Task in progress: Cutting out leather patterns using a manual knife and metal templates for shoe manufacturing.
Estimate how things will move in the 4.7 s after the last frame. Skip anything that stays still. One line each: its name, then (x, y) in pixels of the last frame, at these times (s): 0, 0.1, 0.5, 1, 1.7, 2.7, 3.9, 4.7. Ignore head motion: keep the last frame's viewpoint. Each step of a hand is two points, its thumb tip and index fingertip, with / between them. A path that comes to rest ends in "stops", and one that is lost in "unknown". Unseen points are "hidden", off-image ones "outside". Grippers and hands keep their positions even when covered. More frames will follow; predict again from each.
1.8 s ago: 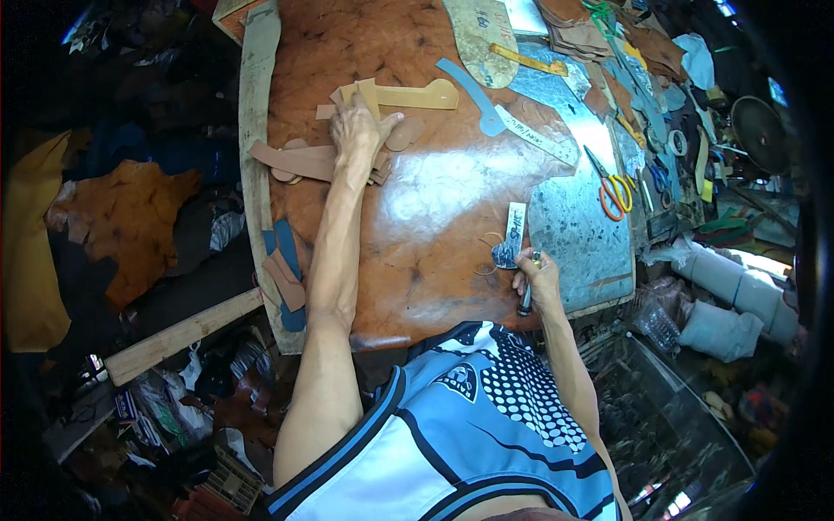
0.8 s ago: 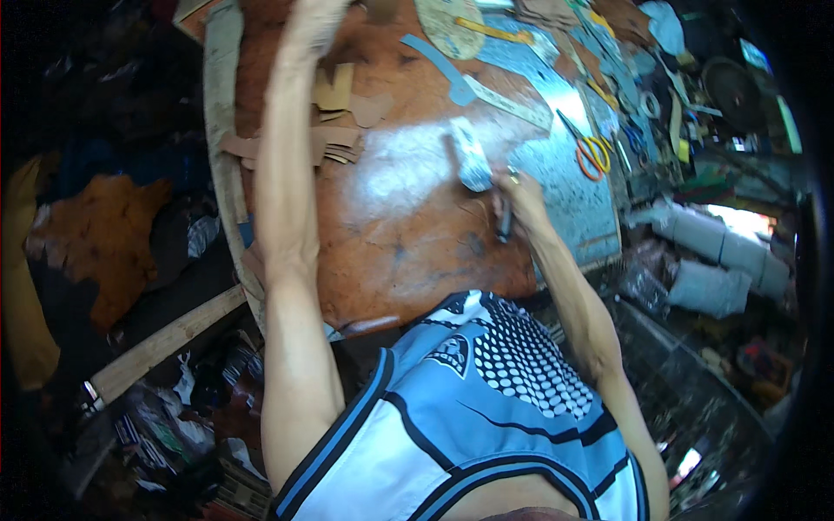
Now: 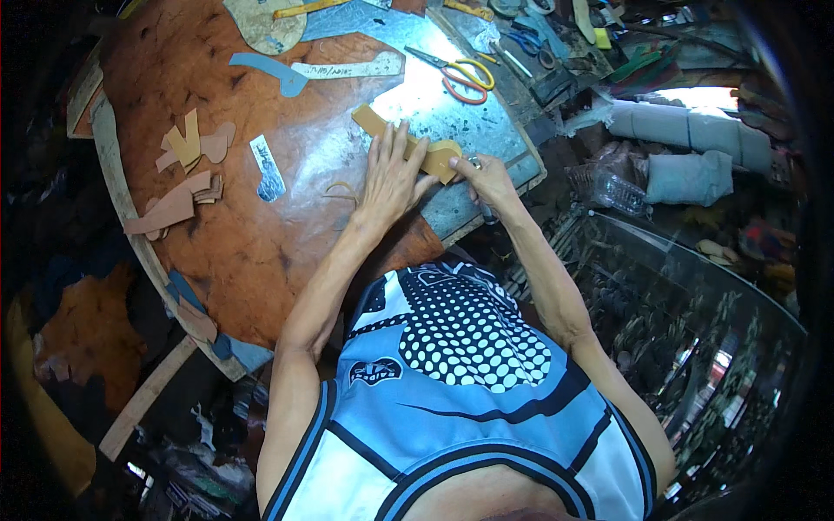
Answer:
cutting knife with dark handle: (474, 169) (474, 166) (481, 174) (498, 148) hidden (438, 208) (470, 170) (487, 192)
long curved blue metal template: (271, 69) (271, 69) (271, 69) (271, 69) (271, 69) (331, 117) (427, 166) (425, 170)
long curved tan leather piece: (407, 146) (405, 146) (403, 150) (402, 148) (424, 157) (424, 157) hidden (439, 195)
long curved tan leather piece: (407, 142) (408, 142) (408, 142) (441, 136) (457, 129) stops
left hand: (430, 174)/(429, 138) (425, 195)/(409, 156) (320, 225)/(293, 210) (408, 158)/(383, 141) (356, 113)/(338, 109) (310, 149)/(308, 154) (421, 171)/(405, 133) (419, 174)/(400, 127)
right hand: (452, 163)/(458, 171) (453, 161)/(461, 173) (450, 156)/(456, 161) (470, 152)/(475, 146) (483, 179)/(480, 172) (407, 187)/(401, 179) (464, 173)/(454, 169) (478, 194)/(475, 179)

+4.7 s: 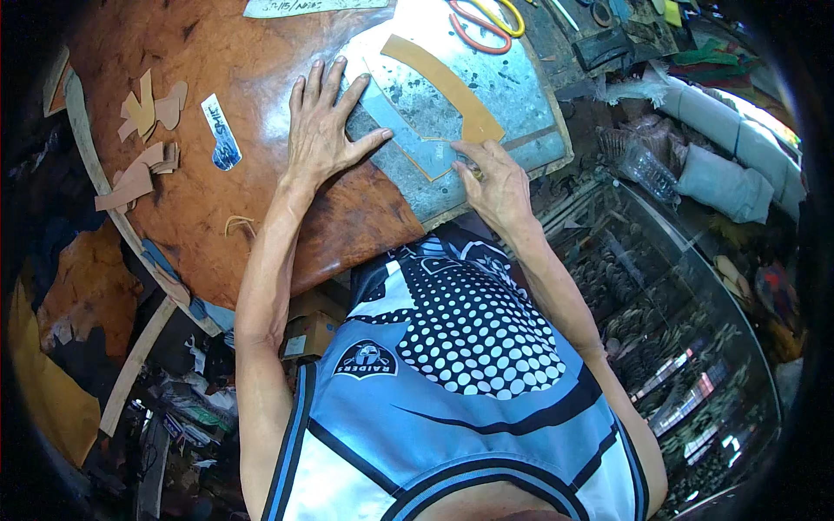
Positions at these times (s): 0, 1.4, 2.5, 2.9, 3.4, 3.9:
cutting knife with dark handle: (472, 168) (469, 167) (380, 113) (376, 104) (389, 123) (402, 134)
long curved blue metal template: (397, 129) (397, 127) (364, 107) (364, 111) (376, 124) (387, 137)
left hand: (388, 135)/(366, 76) (388, 132)/(370, 80) (347, 89)/(370, 74) (349, 92)/(374, 72) (352, 91)/(377, 83) (389, 105)/(379, 80)
right hand: (459, 169)/(458, 149) (456, 169)/(457, 148) (388, 125)/(384, 104) (382, 113)/(381, 91) (402, 135)/(396, 116) (412, 146)/(405, 126)

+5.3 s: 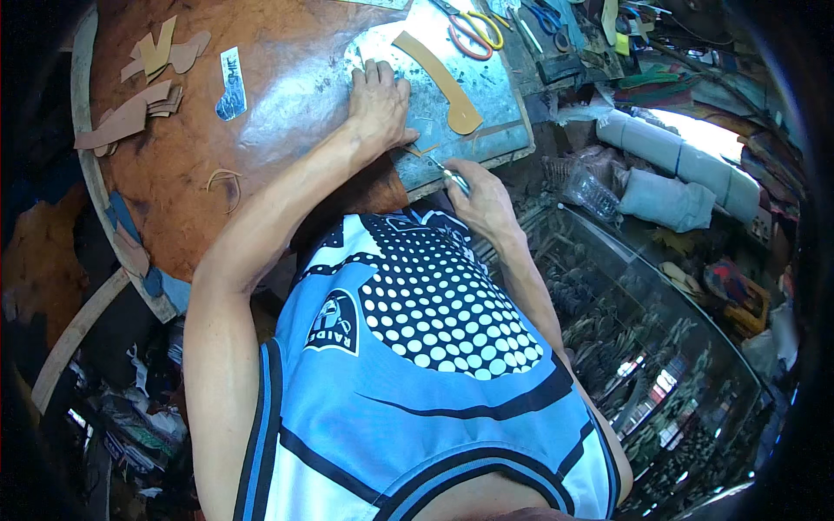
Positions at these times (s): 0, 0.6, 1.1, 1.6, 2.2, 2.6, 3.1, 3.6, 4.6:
cutting knife with dark handle: (452, 177) (471, 147) (437, 147) (431, 144) (445, 135) (450, 129) (451, 125) (448, 103) (491, 69)
long curved blue metal template: hidden (379, 97) (383, 95) (382, 92) (383, 89) (385, 89) (386, 90) (388, 91) (429, 38)
left hand: (409, 134)/(393, 87) (399, 149)/(384, 115) (397, 138)/(382, 107) (399, 138)/(383, 103) (410, 136)/(385, 99) (414, 136)/(386, 102) unknown
right hand: (453, 183)/(451, 166) (481, 153)/(469, 139) (450, 149)/(434, 142) (446, 145)/(430, 138) (454, 132)/(439, 131) (460, 127)/(444, 127) (460, 116)/(444, 120) (460, 99)/(436, 105) (466, 81)/(467, 77)

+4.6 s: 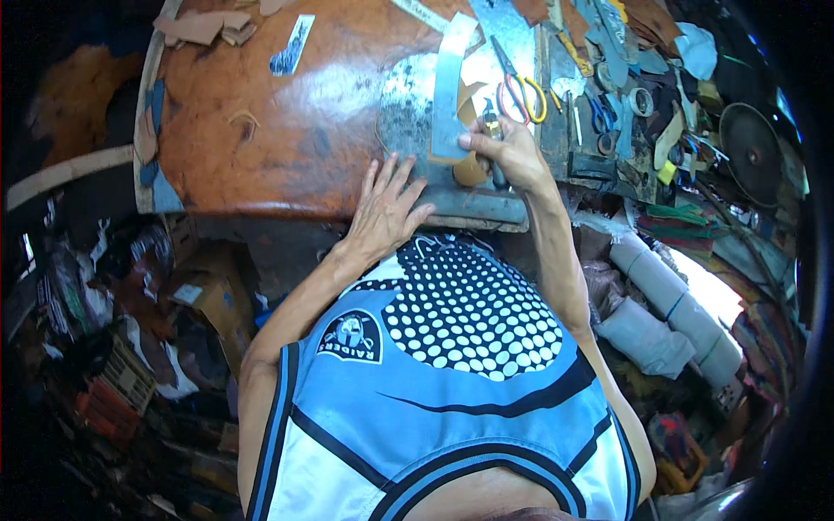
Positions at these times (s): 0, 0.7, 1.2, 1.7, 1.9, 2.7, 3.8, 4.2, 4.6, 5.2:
cutting knife with dark handle: (494, 141) (542, 148) (516, 165) (565, 240) (574, 269) (550, 261) (525, 171) (521, 173) (524, 175) (516, 192)
long curved blue metal template: (447, 89) (519, 65) (485, 82) (596, 162) (594, 197) (545, 196) (500, 132) stops
long curved tan leather piece: (443, 159) (488, 98) (442, 74) outside stops
left hand: (432, 211)/(421, 174) (456, 196)/(451, 199) (423, 65)/(434, 60) (421, 83)/(416, 50) (464, 211)/(478, 182) (519, 228)/(516, 217) (488, 142)/(484, 97) (489, 149)/(486, 103) stops
right hand: (462, 142)/(469, 140) (518, 122)/(522, 122) (490, 145)/(495, 143) (566, 214)/(567, 208) (580, 240)/(579, 237) (541, 243)/(543, 240) (514, 173)/(514, 160) (512, 174)/(513, 161) (513, 172)/(517, 159) (501, 187)/(512, 164)

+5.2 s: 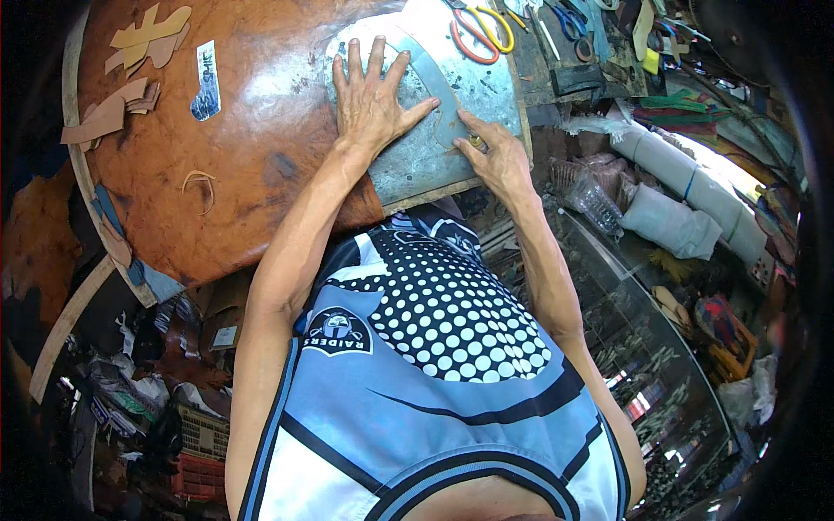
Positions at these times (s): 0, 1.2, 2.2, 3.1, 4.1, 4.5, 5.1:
cutting knife with dark handle: (477, 142) (465, 148) (496, 136) (456, 151) (460, 145) (467, 139) (472, 133)
long curved tan leather piece: hidden hidden (458, 122) (448, 103) (448, 104) (450, 107) (452, 112)
left hand: (434, 104)/(407, 56) (429, 114)/(399, 65) (429, 118)/(415, 73) (424, 117)/(414, 65) (426, 130)/(417, 68) (432, 131)/(417, 70) (433, 133)/(412, 74)
right hand: (459, 143)/(462, 113) (452, 151)/(452, 119) (490, 145)/(492, 120) (464, 163)/(454, 144) (478, 148)/(464, 137) (482, 139)/(468, 132) (483, 134)/(467, 126)

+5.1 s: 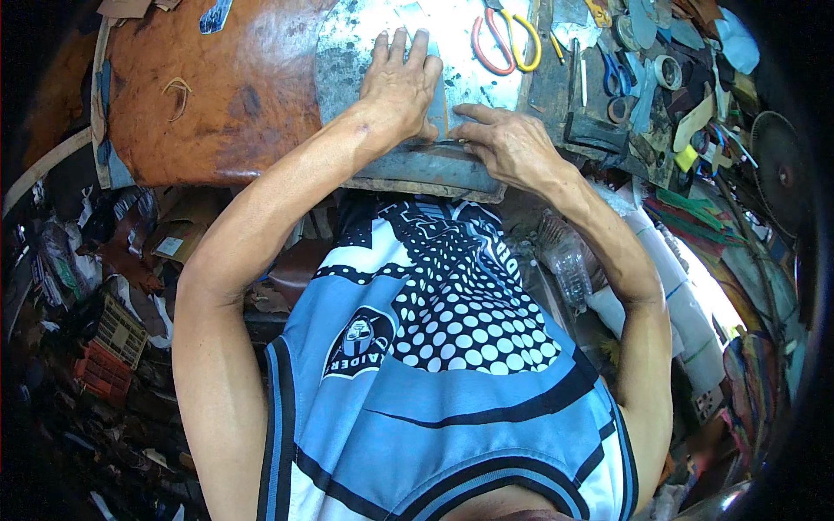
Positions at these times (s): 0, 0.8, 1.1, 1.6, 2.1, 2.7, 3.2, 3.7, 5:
cutting knife with dark handle: (461, 142) (502, 105) (472, 49) (460, 40) (467, 55) (477, 75) (479, 133) (470, 178) (533, 156)
long curved blue metal template: (438, 94) (442, 92) (459, 91) (457, 93) (459, 95) (464, 93) (459, 92) (462, 100) (545, 77)
long curved tan leather piece: (447, 111) (452, 116) hidden hidden hidden hidden hidden hidden (499, 100)
left hand: (424, 127)/(429, 61) (437, 124)/(439, 60) (449, 132)/(450, 52) (454, 136)/(448, 50) (455, 134)/(452, 52) (453, 128)/(457, 59) (455, 126)/(453, 54) (456, 121)/(453, 50) (510, 142)/(513, 123)
right hand: (473, 147)/(459, 133) (497, 117)/(495, 92) (468, 55)/(472, 33) (462, 46)/(463, 29) (468, 57)/(470, 42) (479, 79)/(481, 62) (476, 138)/(482, 121) (467, 184)/(476, 169) (535, 111)/(533, 115)

